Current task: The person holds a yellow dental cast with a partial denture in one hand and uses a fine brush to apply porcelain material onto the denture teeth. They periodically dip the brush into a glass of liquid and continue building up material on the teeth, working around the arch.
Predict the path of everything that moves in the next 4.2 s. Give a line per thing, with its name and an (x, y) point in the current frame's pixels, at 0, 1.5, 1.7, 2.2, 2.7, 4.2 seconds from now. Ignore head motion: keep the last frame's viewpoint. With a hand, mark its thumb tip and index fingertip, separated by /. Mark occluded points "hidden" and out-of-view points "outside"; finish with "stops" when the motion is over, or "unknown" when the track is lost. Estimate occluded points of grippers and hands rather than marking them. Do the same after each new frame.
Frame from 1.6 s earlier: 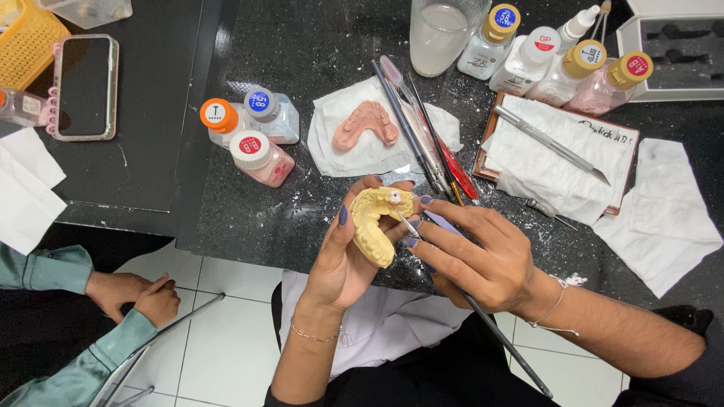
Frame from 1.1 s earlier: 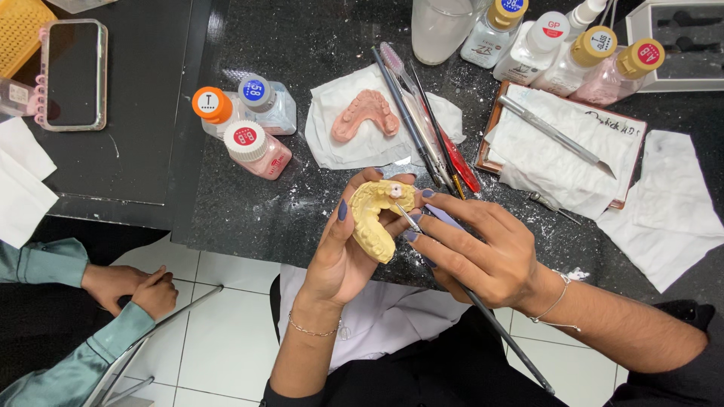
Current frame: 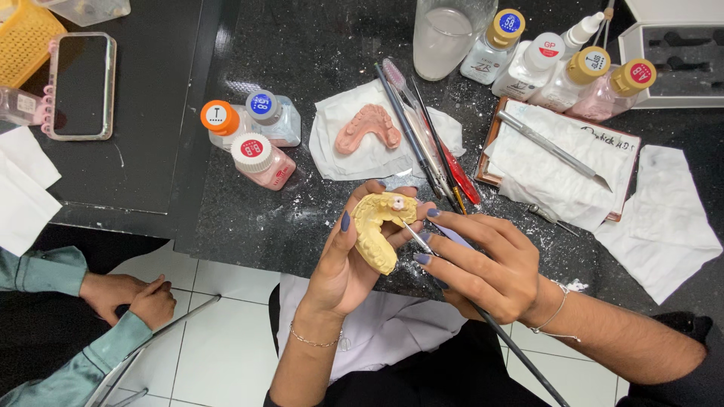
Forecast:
yellow dental cast: (374, 227) (351, 220) (350, 218) (351, 217) (354, 216) (366, 218)
long black-handled fine brush: (484, 314) (502, 331) (498, 330) (528, 312) (654, 108) (567, 4)
left hand: (346, 225)/(381, 187) (311, 208)/(363, 182) (312, 205)/(361, 180) (313, 204)/(363, 175) (317, 201)/(369, 176) (327, 201)/(384, 178)
right hand: (441, 275)/(432, 257) (468, 312)/(472, 307) (465, 317)/(466, 307) (483, 281)/(500, 280) (648, 118)/(643, 106) (516, 23)/(517, 18)

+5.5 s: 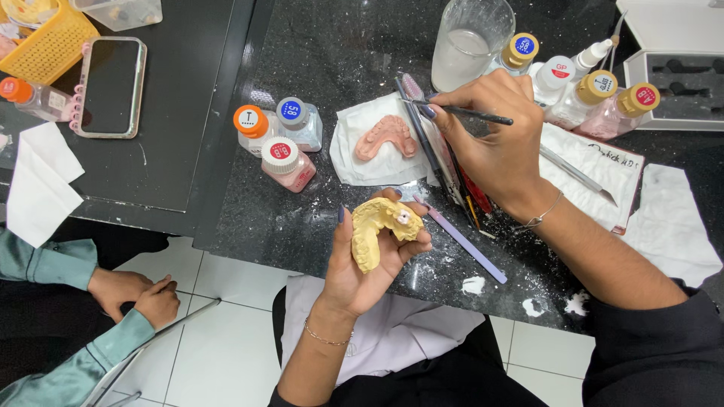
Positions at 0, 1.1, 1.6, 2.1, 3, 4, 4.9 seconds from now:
long black-handled fine brush: (457, 110) (536, 31) (462, 97) (450, 107) (546, 31) (469, 103) (453, 126)
left hand: (340, 209)/(395, 197) (336, 206)/(388, 194) (338, 209)/(392, 197) (340, 210)/(393, 200) (341, 208)/(404, 201) (340, 203)/(396, 209) (336, 206)/(393, 214)
right hand: (430, 111)/(439, 104) (519, 36)/(513, 35) (448, 101)/(448, 97) (444, 115)/(436, 103) (537, 38)/(528, 45) (458, 98)/(456, 93) (433, 122)/(429, 112)

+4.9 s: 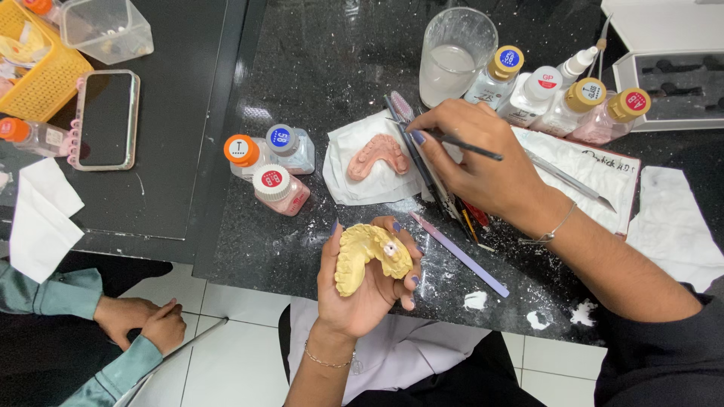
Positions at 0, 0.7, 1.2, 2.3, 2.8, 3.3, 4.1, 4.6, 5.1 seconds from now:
yellow dental cast: (364, 250) (366, 239) (366, 240) (376, 241) (375, 241) (376, 235) (371, 233) (381, 236) (381, 235)
long black-handled fine brush: (446, 138) (669, 106) (478, 283) (512, 304) (514, 309) (517, 296) (560, 299) (521, 300) (507, 295)
left hand: (335, 224)/(391, 228) (338, 214)/(388, 209) (335, 227)/(380, 208) (345, 241)/(378, 203) (348, 246)/(373, 204) (353, 244)/(368, 199) (343, 240)/(362, 198) (356, 247)/(377, 201) (356, 244)/(383, 194)
right hand: (425, 136)/(421, 126) (618, 87)/(634, 58) (452, 254)/(439, 241) (451, 262)/(439, 244) (444, 261)/(438, 243) (454, 255)/(451, 242) (467, 265)/(458, 258) (451, 261)/(448, 248) (445, 255)/(443, 244)

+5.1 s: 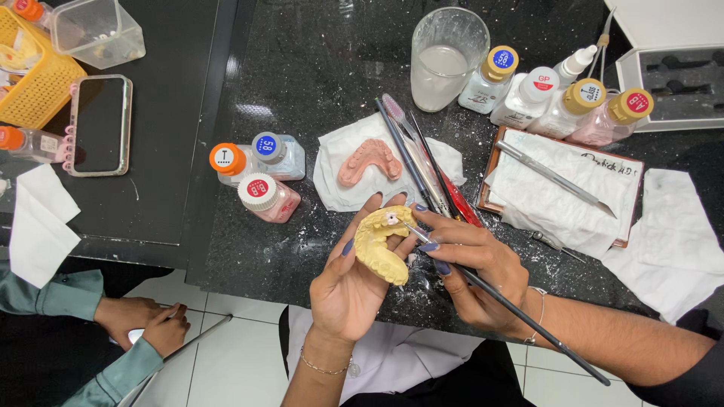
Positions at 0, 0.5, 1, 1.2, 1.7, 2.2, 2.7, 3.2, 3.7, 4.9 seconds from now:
long black-handled fine brush: (503, 302) (515, 305) (516, 308) (518, 307) (513, 307) (513, 308) (517, 313) (515, 312) (515, 313) (493, 335)
left hand: (349, 250)/(379, 197) (352, 247)/(382, 197) (353, 251)/(384, 198) (353, 249)/(383, 196) (352, 248)/(382, 195) (352, 250)/(381, 195) (351, 252)/(381, 198) (352, 252)/(381, 197) (351, 252)/(381, 197) (334, 240)/(372, 195)
right hand: (441, 261)/(438, 249) (453, 265)/(446, 251) (451, 264)/(443, 255) (449, 263)/(442, 252) (445, 262)/(438, 251) (444, 264)/(438, 250) (445, 266)/(438, 252) (444, 269)/(438, 253) (446, 264)/(439, 253) (460, 302)/(459, 288)

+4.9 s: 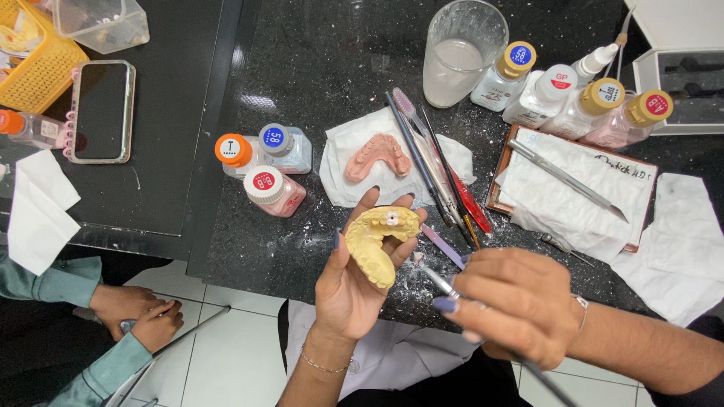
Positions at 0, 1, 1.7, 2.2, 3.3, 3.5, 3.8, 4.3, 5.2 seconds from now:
yellow dental cast: (371, 239) (360, 258) (366, 264) stops
long black-handled fine brush: (498, 336) (575, 282) (557, 343) (520, 354) (510, 349) (513, 349) (521, 346) (517, 344) (512, 342)
left hand: (339, 235)/(377, 190) (310, 252)/(379, 214) (323, 262)/(389, 222) (326, 259)/(392, 224) (327, 259)/(392, 226) (327, 258)/(391, 225) (327, 257)/(393, 225) (330, 257)/(395, 226) (332, 260)/(397, 237)
right hand: (464, 302)/(465, 288) (473, 262)/(463, 248) (461, 299)/(457, 287) (443, 312)/(441, 297) (440, 310)/(438, 296) (437, 307)/(437, 294) (453, 304)/(446, 291) stops

